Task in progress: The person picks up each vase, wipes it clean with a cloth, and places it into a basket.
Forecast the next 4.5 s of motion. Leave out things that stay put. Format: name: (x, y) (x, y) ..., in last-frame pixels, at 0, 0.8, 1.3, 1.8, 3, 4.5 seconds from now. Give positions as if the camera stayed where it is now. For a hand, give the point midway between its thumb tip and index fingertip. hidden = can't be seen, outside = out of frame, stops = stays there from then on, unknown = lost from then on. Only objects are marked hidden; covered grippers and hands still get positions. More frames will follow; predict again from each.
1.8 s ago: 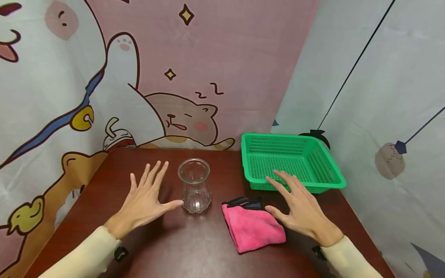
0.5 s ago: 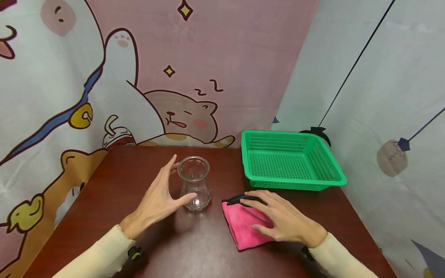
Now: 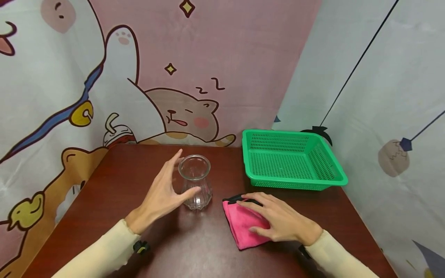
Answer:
right hand: (248, 218) (245, 220) (244, 222) (242, 223) (240, 222) (240, 210)

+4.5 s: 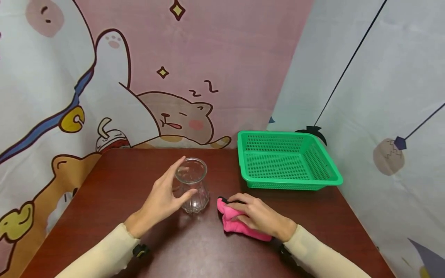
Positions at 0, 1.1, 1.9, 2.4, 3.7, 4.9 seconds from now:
pink cloth with black edging: (240, 221) (231, 203) (221, 194) (218, 195) (221, 207) (225, 213)
right hand: (236, 213) (227, 187) (219, 176) (216, 177) (214, 192) (223, 207)

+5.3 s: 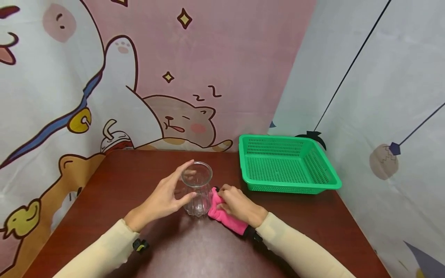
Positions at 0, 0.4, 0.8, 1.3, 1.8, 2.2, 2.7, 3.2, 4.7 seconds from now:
pink cloth with black edging: (227, 214) (227, 214) (227, 212) (223, 206) (219, 201) (219, 198) (217, 198) (218, 200) (227, 214)
right hand: (223, 206) (221, 202) (218, 199) (217, 191) (215, 183) (217, 180) (216, 180) (215, 184) (224, 204)

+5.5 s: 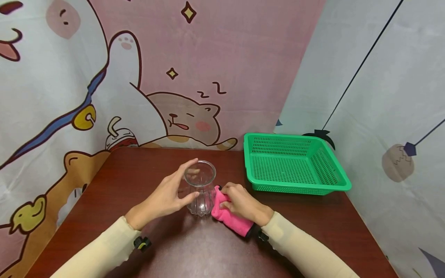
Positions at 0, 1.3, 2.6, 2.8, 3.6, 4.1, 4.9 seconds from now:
pink cloth with black edging: (231, 214) (229, 209) (223, 197) (224, 194) (224, 194) (223, 194) (222, 198)
right hand: (225, 203) (220, 195) (219, 179) (221, 177) (220, 177) (221, 178) (217, 182)

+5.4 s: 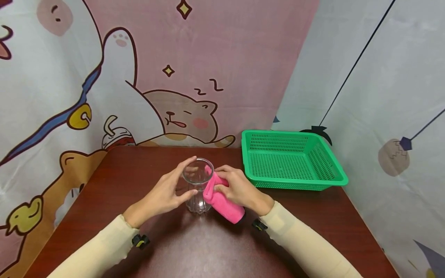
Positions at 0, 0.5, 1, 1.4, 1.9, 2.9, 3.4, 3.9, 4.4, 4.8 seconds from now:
pink cloth with black edging: (222, 199) (226, 205) (228, 207) (229, 209) (229, 209) (228, 209) (227, 205) (224, 200) (222, 197) (222, 194)
right hand: (216, 183) (218, 190) (220, 195) (221, 199) (221, 199) (220, 197) (219, 190) (218, 184) (217, 180) (218, 177)

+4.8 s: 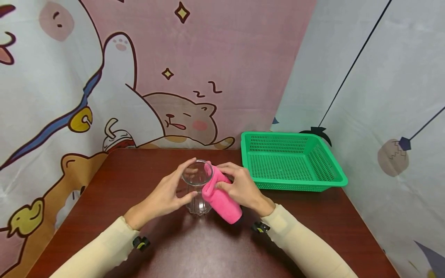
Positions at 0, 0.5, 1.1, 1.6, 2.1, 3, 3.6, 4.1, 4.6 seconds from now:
pink cloth with black edging: (221, 195) (222, 193) (222, 193) (221, 194) (220, 197) (225, 205) (229, 209) stops
right hand: (217, 179) (220, 176) (219, 176) (219, 177) (217, 181) (219, 189) (222, 196) (224, 200) (224, 201)

